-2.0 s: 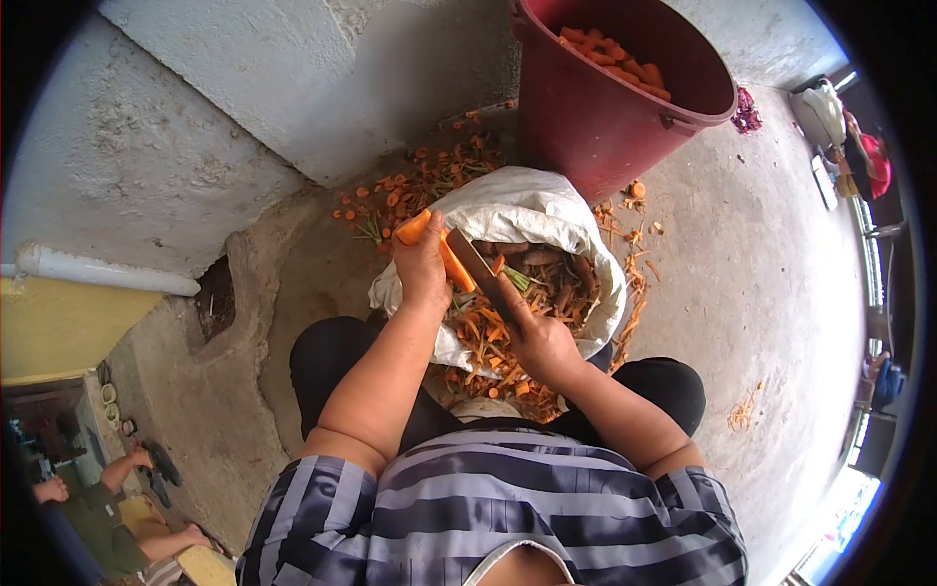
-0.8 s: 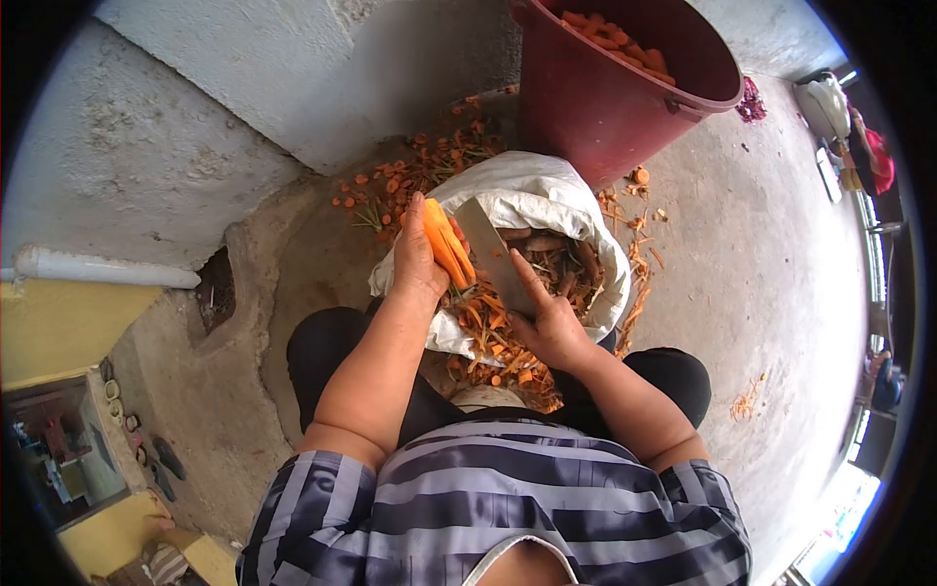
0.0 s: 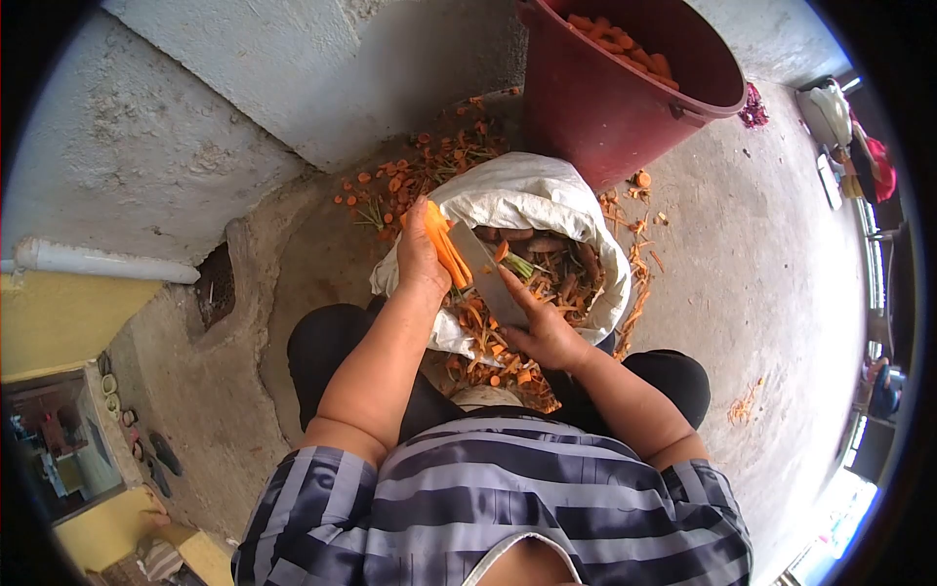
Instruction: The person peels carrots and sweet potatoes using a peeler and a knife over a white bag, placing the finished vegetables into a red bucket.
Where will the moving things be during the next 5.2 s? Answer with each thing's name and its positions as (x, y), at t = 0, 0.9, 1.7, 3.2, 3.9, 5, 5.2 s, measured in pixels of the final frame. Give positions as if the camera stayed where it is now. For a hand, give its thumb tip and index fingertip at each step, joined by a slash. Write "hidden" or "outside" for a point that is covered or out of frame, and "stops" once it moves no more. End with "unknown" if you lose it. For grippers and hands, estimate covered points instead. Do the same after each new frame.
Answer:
large kitchen knife with black handle: (493, 284) (494, 276) (535, 256) (533, 272) (527, 266) stops
thick peeled carrot: (447, 246) (431, 231) (443, 239) hidden hidden hidden hidden
orange Y-shaped peeler: hidden hidden hidden hidden hidden (544, 264) (567, 255)
left hand: (421, 197)/(436, 209) (392, 189)/(417, 193) (410, 196)/(433, 210) (472, 276)/(479, 261) (509, 301)/(510, 298) (481, 268)/(480, 270) (483, 274)/(492, 269)
right hand: (510, 331)/(507, 266) (519, 319)/(516, 268) (538, 307)/(556, 243) (562, 296)/(549, 268) (526, 303)/(527, 289) (554, 271)/(555, 258) (577, 248)/(576, 240)

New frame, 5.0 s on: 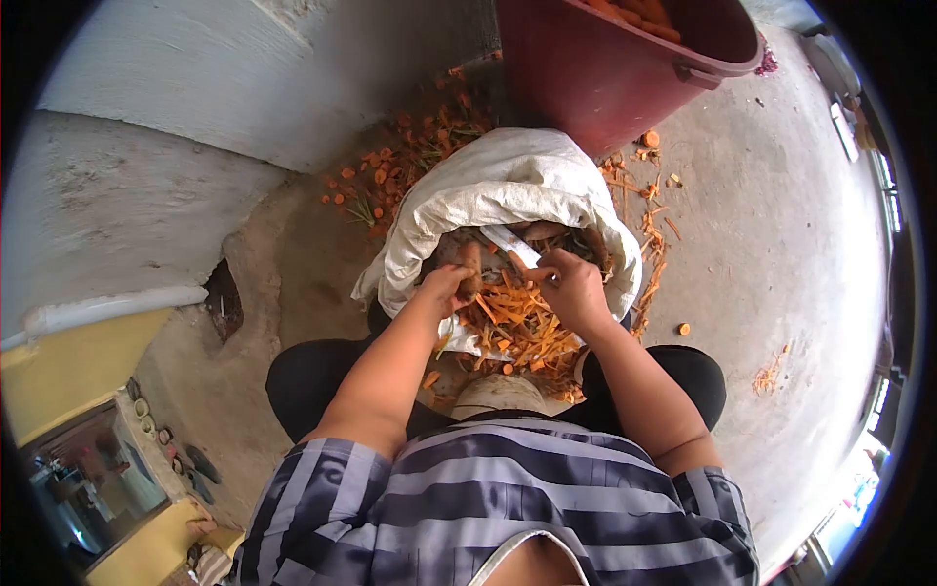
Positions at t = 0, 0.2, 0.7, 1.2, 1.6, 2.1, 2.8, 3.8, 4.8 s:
tapered carrot: (470, 270) (478, 283) (469, 374) (484, 403) (469, 403) (467, 386) (482, 391) (485, 391) (490, 389)
orange Y-shaped peeler: (533, 272) (556, 266) (595, 330) (567, 319) (487, 417) (511, 383) (511, 364) (516, 363) (542, 320)
left hand: (471, 270)/(471, 270) (465, 289)/(476, 280) (453, 358)/(489, 368) (466, 392)/(494, 394) (460, 374)/(485, 381) (456, 365)/(484, 372) (476, 371)/(496, 375) (478, 365)/(501, 371) (487, 371)/(506, 372)
right hand: (545, 280)/(546, 264) (567, 258)/(567, 247) (626, 308)/(625, 302) (599, 285)/(604, 285) (486, 386)/(498, 380) (527, 337)/(531, 335) (527, 314)/(534, 320) (531, 312)/(538, 319) (570, 273)/(573, 280)

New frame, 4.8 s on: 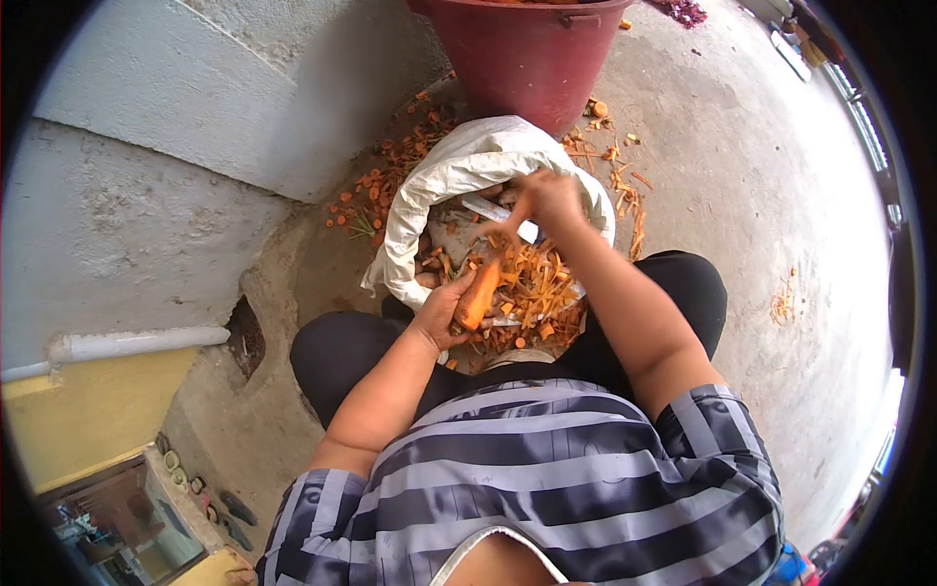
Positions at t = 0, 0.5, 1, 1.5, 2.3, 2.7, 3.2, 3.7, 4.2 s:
tapered carrot: (479, 293) (471, 285) (476, 290) (476, 293) (470, 282) (467, 274) (467, 274) (473, 281) (478, 281)
orange Y-shaped peeler: (509, 224) (489, 266) (488, 264) (495, 249) (486, 269) (483, 268) (480, 265) (491, 245) (524, 198)
left hand: (471, 273)/(490, 277) (465, 262)/(490, 267) (469, 270)/(490, 272) (474, 269)/(492, 270) (466, 265)/(487, 268) (458, 251)/(483, 250) (457, 251)/(480, 252) (465, 263)/(487, 268) (466, 265)/(488, 269)
right hand: (518, 177)/(524, 185) (482, 211)/(490, 218) (481, 208)/(490, 214) (494, 194)/(501, 204) (476, 215)/(488, 221) (475, 218)/(482, 226) (465, 217)/(478, 224) (488, 196)/(496, 202) (525, 161)/(531, 172)

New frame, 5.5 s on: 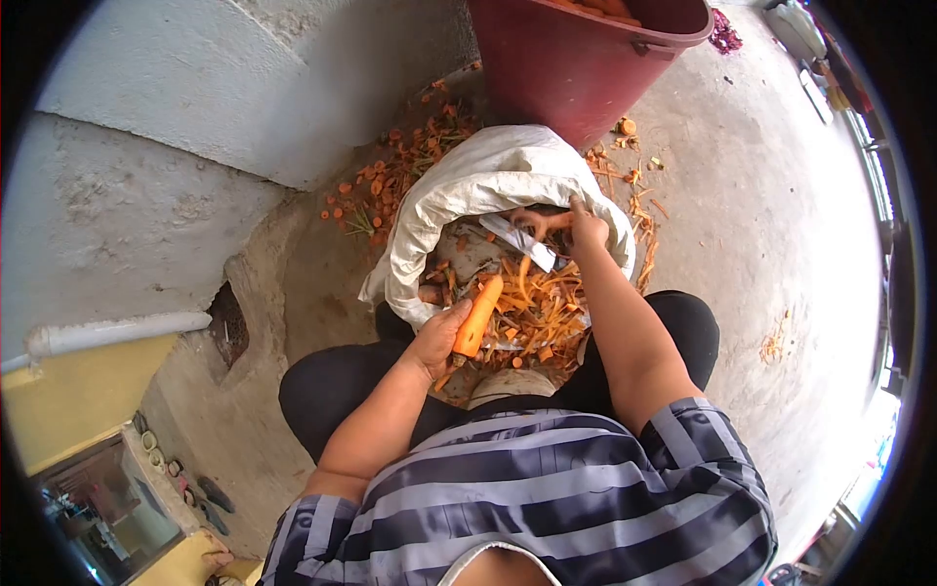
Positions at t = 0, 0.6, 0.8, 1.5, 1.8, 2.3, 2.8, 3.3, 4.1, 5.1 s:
large kitchen knife with black handle: (533, 249) (518, 247) (522, 253) (529, 244) (516, 225) (500, 234) (497, 227) (507, 213) (500, 239) (479, 241)
tapered carrot: (477, 315) (466, 299) (471, 294) (502, 305) (507, 289) (504, 281) (482, 286) (487, 276) (498, 280) (491, 255)
orange Y-shaped peeler: (546, 223) (550, 241) stops
left hand: (468, 301)/(484, 308) (477, 298)/(475, 281) (479, 296)/(476, 276) (513, 318)/(508, 287) (510, 305)/(513, 273) (510, 292)/(508, 265) (477, 262)/(491, 246) (500, 280)/(501, 248) (525, 297)/(519, 272) (497, 287)/(503, 266)
right hand: (572, 201)/(570, 216) (545, 281)/(550, 260) (531, 279)/(544, 260) (523, 317)/(547, 284) (518, 303)/(550, 270) (513, 279)/(538, 262) (511, 280)/(537, 264) (518, 262)/(539, 249) (518, 292)/(532, 267) (525, 276)/(532, 270)

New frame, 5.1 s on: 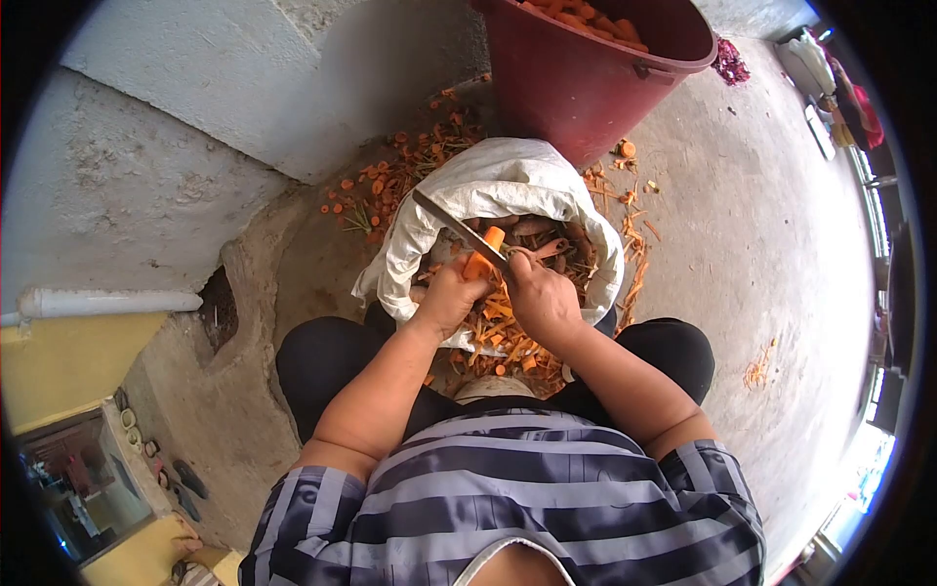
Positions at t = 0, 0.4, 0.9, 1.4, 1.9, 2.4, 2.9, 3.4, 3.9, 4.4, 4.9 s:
large kitchen knife with black handle: (473, 240) (469, 244) (508, 204) (489, 235) (471, 248) (474, 247) (476, 236) (459, 258) (516, 208) (471, 249) (468, 245)
tapered carrot: (483, 255) (486, 261) (485, 263) (487, 269) (489, 270) (496, 262) (474, 266) (478, 262) (467, 253) (469, 284) (473, 280)
left hand: (486, 286)/(494, 266) (493, 290)/(495, 273) (491, 294)/(496, 259) (510, 310)/(507, 251) (513, 296)/(503, 270) (473, 267)/(494, 270) (455, 253)/(478, 264) (462, 266)/(479, 270) (453, 247)/(478, 252) (469, 256)/(486, 246) (469, 258)/(489, 269)
right hand: (514, 277)/(521, 271) (514, 289)/(518, 281) (517, 252)/(527, 250) (499, 293)/(520, 269) (496, 303)/(504, 286) (490, 294)/(502, 280) (498, 278)/(517, 270) (493, 294)/(506, 288) (506, 259)/(514, 245) (480, 318)/(509, 281) (477, 308)/(500, 272)

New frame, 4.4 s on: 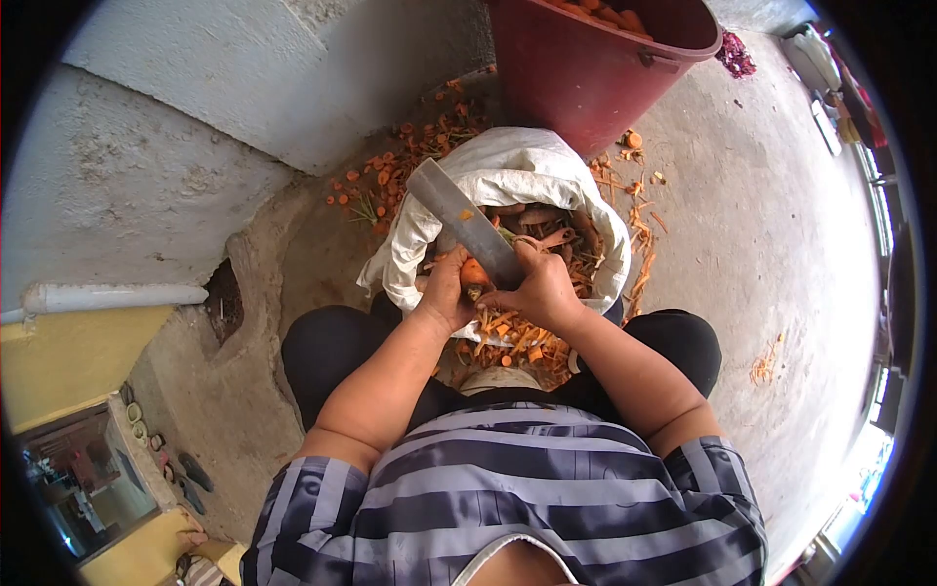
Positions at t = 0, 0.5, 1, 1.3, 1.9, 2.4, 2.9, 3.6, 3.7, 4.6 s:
large kitchen knife with black handle: (476, 234) (473, 231) (508, 199) (508, 203) (512, 211) (503, 212) (507, 209) (478, 236) (486, 233) (503, 222)
tapered carrot: (474, 270) (478, 266) (490, 266) (488, 263) (491, 255) (494, 266) (496, 268) (485, 277) (484, 271) (468, 256)
left hand: (474, 241)/(491, 232) (474, 244)/(495, 255) (484, 252)/(497, 250) (471, 259)/(505, 235) (504, 275)/(495, 248) (503, 278)/(495, 261) (502, 281)/(491, 266) (491, 280)/(480, 269) (490, 276)/(475, 268) (478, 272)/(464, 263)
right hand: (485, 303)/(515, 267) (482, 294)/(506, 258) (512, 243)/(513, 240) (512, 241)/(518, 237) (513, 252)/(521, 247) (502, 296)/(523, 243) (500, 296)/(531, 244) (486, 281)/(515, 275) (489, 268)/(502, 280) (503, 275)/(525, 265)

